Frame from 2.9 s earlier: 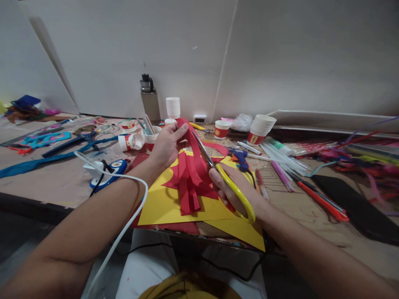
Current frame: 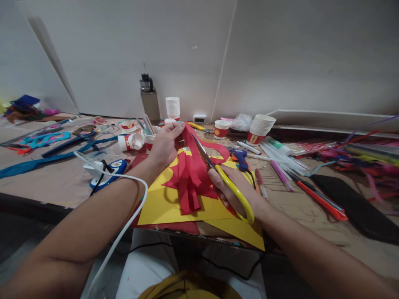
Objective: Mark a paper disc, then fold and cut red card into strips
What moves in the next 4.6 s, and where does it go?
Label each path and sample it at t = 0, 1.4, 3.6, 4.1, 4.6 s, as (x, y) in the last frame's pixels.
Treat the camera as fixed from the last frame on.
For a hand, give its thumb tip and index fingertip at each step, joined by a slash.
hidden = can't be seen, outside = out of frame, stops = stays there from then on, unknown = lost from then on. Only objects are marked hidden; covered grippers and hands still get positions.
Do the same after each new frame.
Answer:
red card strip: (191, 145) (193, 145) (196, 148) stops
red card offcut strip: (218, 147) (222, 146) (230, 144) (232, 147) (233, 146)
left hand: (186, 122)/(184, 129) (188, 122)/(185, 130) (193, 128)/(191, 133) stops

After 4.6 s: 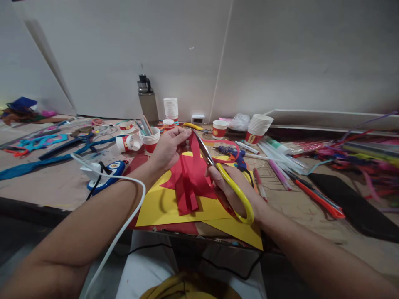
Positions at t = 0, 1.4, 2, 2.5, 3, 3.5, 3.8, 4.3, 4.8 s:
yellow and red handled scissors: (223, 176) (228, 170) (226, 183) (230, 184) (232, 186) stops
red card strip: (196, 150) (189, 142) (186, 130) (185, 134) (187, 136) (193, 137) (193, 138) (210, 136) (211, 140)
left hand: (193, 130)/(189, 135) (172, 120)/(169, 126) (167, 118)/(161, 116) (166, 119)/(163, 116) (166, 124)/(164, 120) (175, 124)/(174, 119) (176, 122)/(174, 121) (188, 128)/(185, 134) (212, 130)/(213, 134)
right hand: (207, 167)/(215, 184) (216, 168)/(225, 173) (228, 187)/(224, 181) (230, 180)/(223, 169) (249, 222)/(241, 231) (208, 160)/(208, 141) (212, 157)/(207, 149) (230, 149)/(226, 137) (226, 150)/(227, 127)

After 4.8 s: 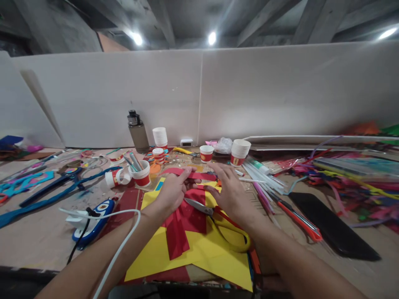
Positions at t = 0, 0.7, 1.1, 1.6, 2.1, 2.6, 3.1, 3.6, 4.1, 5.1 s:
red card strip: (195, 175) (194, 176) (207, 174) (202, 176) (203, 179) (204, 179) (205, 180) (201, 186) (203, 186) (207, 184)
left hand: (194, 167)/(196, 169) (189, 168)/(198, 175) (200, 180)/(197, 162) (207, 183)/(210, 174) (209, 186)/(212, 175) (207, 183)/(208, 175) (203, 184)/(203, 182) (204, 192)/(201, 184) (203, 190)/(202, 187) (205, 189)/(202, 189)
right hand: (209, 183)/(207, 164) (210, 181)/(206, 180) (213, 178)/(212, 174) (211, 184)/(210, 180) (211, 184)/(211, 180) (212, 184)/(210, 182) (211, 184)/(210, 182) (208, 188)/(208, 187) (205, 190)/(208, 186) (207, 186)/(214, 176)

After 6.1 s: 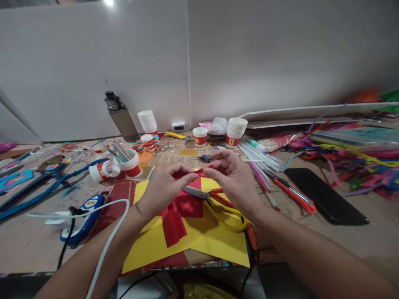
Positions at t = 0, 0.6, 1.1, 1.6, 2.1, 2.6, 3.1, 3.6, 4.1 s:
left hand: (198, 175)/(195, 176) (201, 176)/(200, 176) (199, 175)/(195, 178) (199, 177)/(197, 176) (195, 174)/(192, 168) (188, 169)/(184, 169) (193, 179)/(189, 164) (195, 178)/(193, 174) (193, 176)/(191, 178)

